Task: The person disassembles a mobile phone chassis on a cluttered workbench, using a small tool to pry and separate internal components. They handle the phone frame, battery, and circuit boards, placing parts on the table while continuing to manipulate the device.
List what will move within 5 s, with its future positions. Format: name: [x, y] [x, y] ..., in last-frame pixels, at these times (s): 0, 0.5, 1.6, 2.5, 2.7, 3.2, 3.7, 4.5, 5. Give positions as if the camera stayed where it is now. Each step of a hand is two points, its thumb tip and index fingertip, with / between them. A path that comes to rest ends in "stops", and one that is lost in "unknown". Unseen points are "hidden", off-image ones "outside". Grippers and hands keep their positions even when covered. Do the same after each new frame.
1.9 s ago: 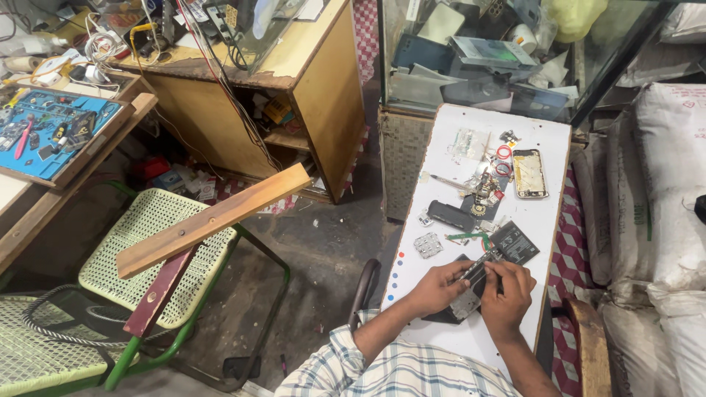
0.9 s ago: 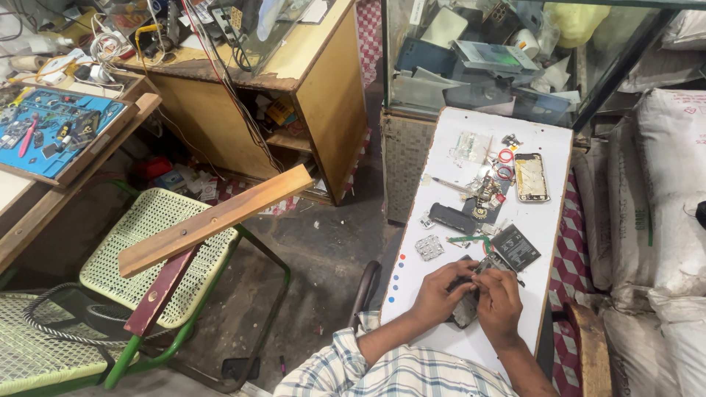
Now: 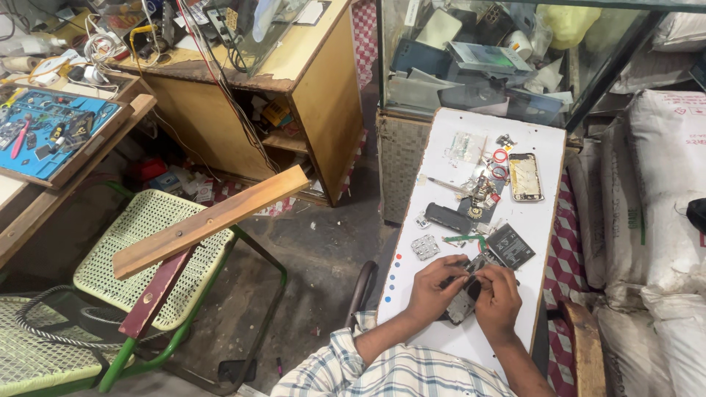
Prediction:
left hand: [465, 280]/[465, 273] [466, 279]/[464, 272] [460, 271]/[460, 268] [455, 281]/[454, 273] [451, 279]/[451, 274] [406, 252]/[402, 249] [389, 249]/[387, 243] [422, 266]/[418, 249] [425, 268]/[423, 257]

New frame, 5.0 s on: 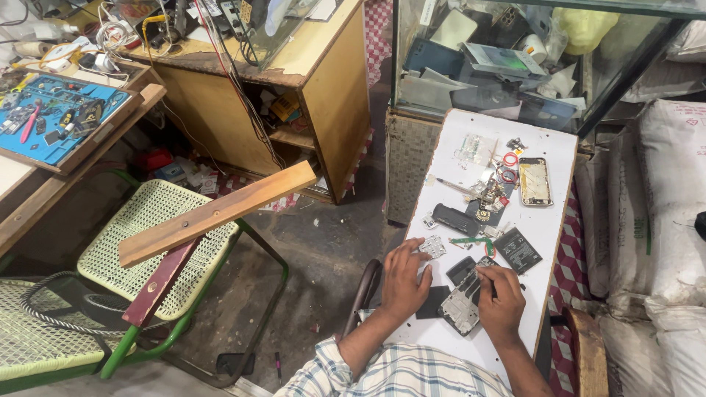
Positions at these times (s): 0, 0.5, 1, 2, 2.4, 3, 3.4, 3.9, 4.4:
left hand: [429, 269]/[428, 257] [428, 268]/[428, 258] [422, 270]/[428, 258] [462, 302]/[449, 263] [462, 307]/[453, 269] [452, 293]/[453, 273] [465, 311]/[456, 274] [463, 314]/[458, 277] [459, 308]/[457, 281]
right hand: [482, 275]/[480, 268] [482, 274]/[479, 267] [481, 274]/[479, 267] [485, 274]/[486, 269] [485, 273]/[487, 271] [486, 274]/[488, 271] [487, 276]/[489, 273] [488, 281]/[490, 278] [487, 284]/[488, 282]

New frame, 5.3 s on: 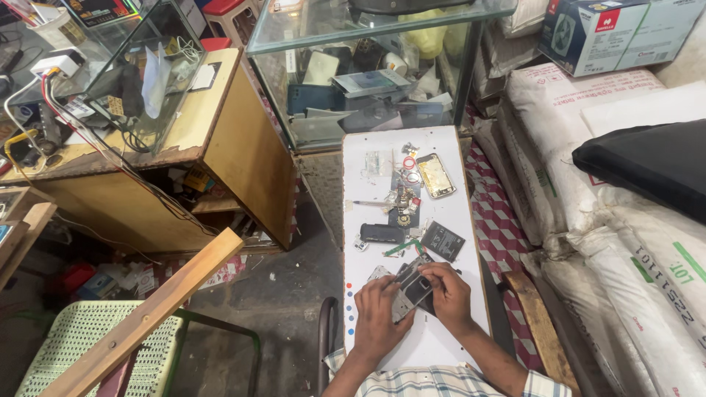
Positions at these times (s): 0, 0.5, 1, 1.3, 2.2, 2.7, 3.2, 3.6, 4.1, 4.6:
gray and black phone chassis: [408, 289] [399, 279] [413, 289] [394, 272] [385, 282] [401, 284] [398, 291] [401, 290] [403, 290] [404, 300]
thin metal pry tool: [443, 270] hidden hidden hidden [434, 292] [440, 277] hidden hidden hidden hidden
left hand: [411, 312]/[396, 283] [405, 304]/[376, 270] [409, 303]/[401, 281] [386, 278]/[381, 264] [376, 277]/[371, 280] [394, 286]/[391, 272] [392, 285]/[391, 280] [394, 284]/[393, 285] [395, 294]/[397, 280] [399, 286]/[398, 292]
right hand: [427, 273]/[425, 271] [425, 279]/[421, 277] [430, 279]/[427, 277] [436, 279]/[433, 277] [421, 278]/[417, 275] [426, 281]/[426, 277] [419, 282]/[419, 278] [419, 282]/[419, 279] [419, 283]/[419, 280] [422, 288]/[422, 284]

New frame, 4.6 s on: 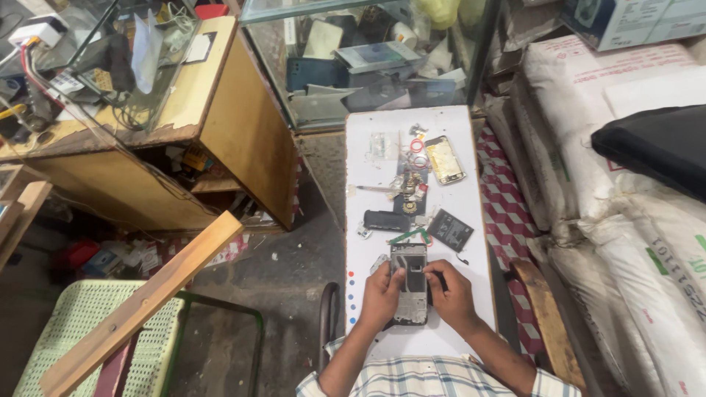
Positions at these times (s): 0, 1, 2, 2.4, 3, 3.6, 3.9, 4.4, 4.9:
left hand: [405, 269]/[403, 275] [395, 270]/[395, 252] [412, 291]/[400, 252] [408, 291]/[407, 266] [401, 279]/[394, 252] [406, 285]/[396, 254] [398, 281]/[387, 253] [396, 288]/[391, 254] [401, 290]/[400, 250]
right hand: [428, 272]/[429, 269] [429, 271]/[430, 266] [436, 270]/[436, 264] [433, 269]/[434, 264] [428, 272]/[429, 268] [430, 277]/[432, 273] [427, 266]/[429, 263] [422, 265]/[421, 261] [412, 267]/[413, 262]

